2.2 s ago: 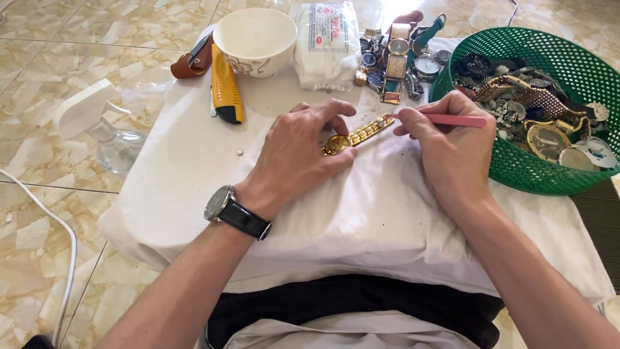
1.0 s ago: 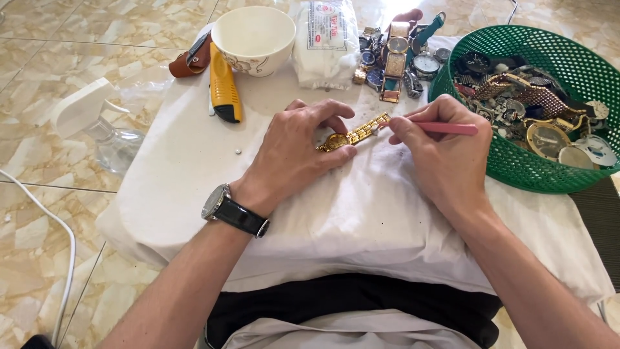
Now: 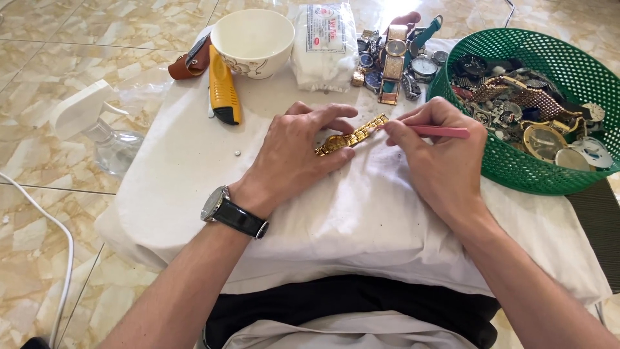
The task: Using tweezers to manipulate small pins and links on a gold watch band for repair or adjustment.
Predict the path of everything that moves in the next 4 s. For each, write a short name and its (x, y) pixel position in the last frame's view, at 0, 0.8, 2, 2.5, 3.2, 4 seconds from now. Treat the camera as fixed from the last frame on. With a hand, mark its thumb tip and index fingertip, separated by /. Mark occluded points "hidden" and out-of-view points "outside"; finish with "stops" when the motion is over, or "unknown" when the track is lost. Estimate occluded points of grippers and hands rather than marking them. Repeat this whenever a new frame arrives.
pink tweezers: (424, 130) (422, 129) (413, 132) (418, 132) (416, 125) (403, 129)
left hand: (349, 154)/(359, 113) (350, 152)/(358, 121) (351, 153)/(358, 125) (351, 151)/(358, 125) (350, 150)/(350, 119) (351, 153)/(344, 115)
right hand: (386, 126)/(400, 130) (387, 126)/(400, 131) (373, 129)/(387, 134) (383, 127)/(395, 132) (372, 119)/(388, 122) (360, 130)/(380, 130)

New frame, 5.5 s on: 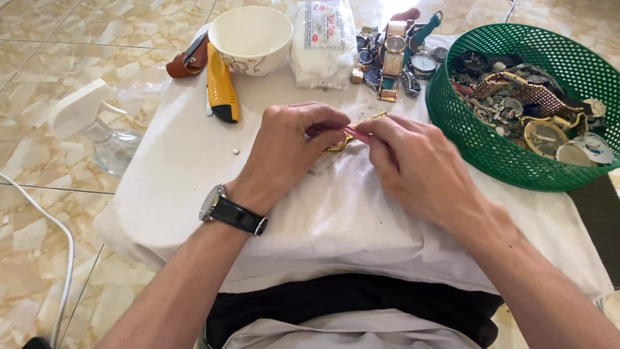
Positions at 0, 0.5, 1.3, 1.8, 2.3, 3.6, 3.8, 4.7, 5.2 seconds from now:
pink tweezers: (366, 139) (373, 140) (380, 136) (384, 134) (383, 138) (394, 121) (394, 120) (395, 123) (383, 131)
left hand: (349, 137)/(350, 125) (351, 138)/(348, 117) (355, 136)/(348, 102) (348, 131)/(350, 97) (347, 133)/(350, 102) (354, 154)/(344, 124) (352, 153)/(343, 124) (352, 150)/(353, 133) (352, 147)/(350, 123)
right hand: (373, 138)/(356, 131) (370, 141)/(370, 138) (373, 137)/(372, 138) (380, 134)/(376, 136) (376, 137)/(377, 139) (392, 119)/(396, 129) (398, 117)/(402, 131) (398, 120)/(401, 138) (383, 129)/(386, 141)

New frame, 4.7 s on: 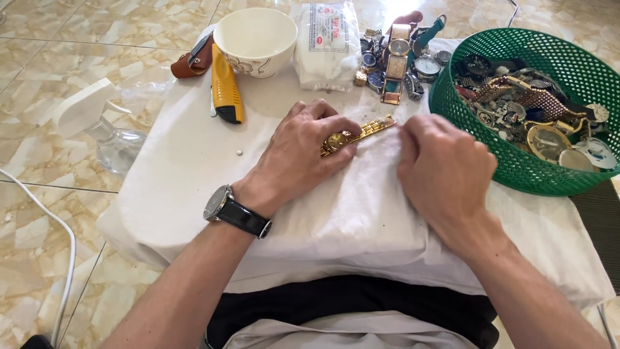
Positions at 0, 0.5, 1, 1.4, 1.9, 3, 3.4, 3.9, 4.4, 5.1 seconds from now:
gold metal-band watch: (354, 137) (352, 136) (354, 135) (355, 134) (353, 134) (334, 132) stops
pink tweezers: (398, 126) (386, 134) (378, 137) (398, 125) stops
left hand: (356, 152)/(356, 135) (356, 149)/(353, 125) (356, 154)/(351, 136) (358, 155)/(353, 137) (359, 149)/(371, 130) (379, 130)/(371, 120) (379, 127)/(372, 120) (380, 130)/(374, 118) (380, 129)/(374, 118) (380, 128)/(373, 123)
right hand: (401, 123)/(405, 141) (386, 131)/(389, 144) (382, 136)/(389, 147) (400, 122)/(404, 137) (402, 120)/(405, 130) (402, 126)/(407, 133) (403, 125)/(410, 131) (400, 127)/(404, 136) (400, 123)/(406, 138) (402, 124)/(408, 133)

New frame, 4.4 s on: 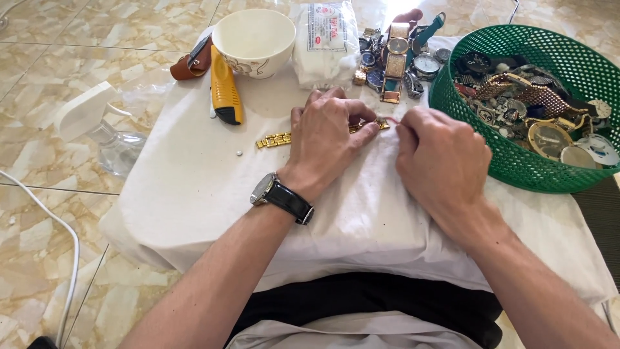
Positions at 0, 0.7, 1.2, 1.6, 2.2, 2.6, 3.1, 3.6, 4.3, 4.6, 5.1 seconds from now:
left hand: (379, 128)/(373, 117) (379, 127)/(372, 122) (378, 127)/(372, 120) (379, 127)/(372, 122) (378, 126)/(371, 121) (378, 126)/(371, 122) (376, 125)/(369, 121) (376, 127)/(371, 122) (377, 126)/(371, 122) (371, 130)/(368, 123) (367, 127)/(367, 123)
right hand: (400, 122)/(406, 137) (401, 123)/(408, 132) (393, 125)/(398, 135) (394, 125)/(396, 133) (395, 124)/(399, 132) (397, 128)/(402, 128) (400, 134)/(407, 136) (400, 134)/(404, 136) (400, 133)/(405, 137) (391, 134)/(397, 137) (399, 132)/(405, 131)

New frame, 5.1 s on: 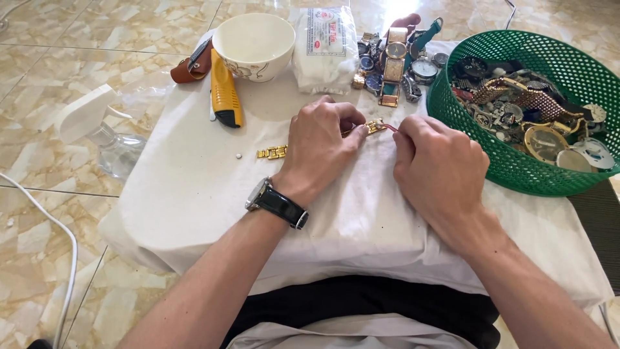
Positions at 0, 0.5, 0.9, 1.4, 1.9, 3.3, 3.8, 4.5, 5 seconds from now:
gold metal-band watch: (331, 138) (332, 139) (331, 140) (331, 140) (331, 140) (331, 139) (331, 140) (359, 127) (360, 125)
pink tweezers: (392, 129) (391, 130) (391, 128) (385, 132) (380, 137) (371, 141) (373, 139) (395, 128) (396, 126)
left hand: (365, 129)/(366, 125) (368, 125)/(366, 126) (365, 126)/(366, 124) (365, 125)/(364, 124) (363, 123)/(364, 123) (359, 122)/(363, 121) (360, 123)/(364, 122) (353, 128)/(352, 127) (354, 117)/(358, 121)
right hand: (397, 134)/(403, 134) (394, 136)/(399, 136) (397, 134)/(401, 136) (390, 139)/(397, 141) (381, 142)/(390, 146) (378, 146)/(381, 150) (376, 147)/(382, 148) (402, 135)/(404, 138) (401, 132)/(402, 136)

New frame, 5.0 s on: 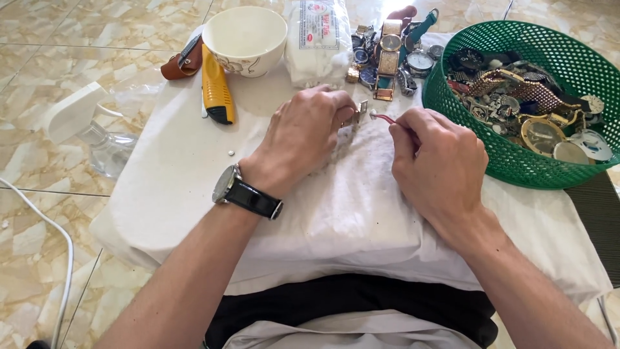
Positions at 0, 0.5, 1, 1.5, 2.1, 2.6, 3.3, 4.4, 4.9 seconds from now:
left hand: (348, 112)/(353, 116) (356, 127)/(356, 115) (361, 129)/(363, 124) stops

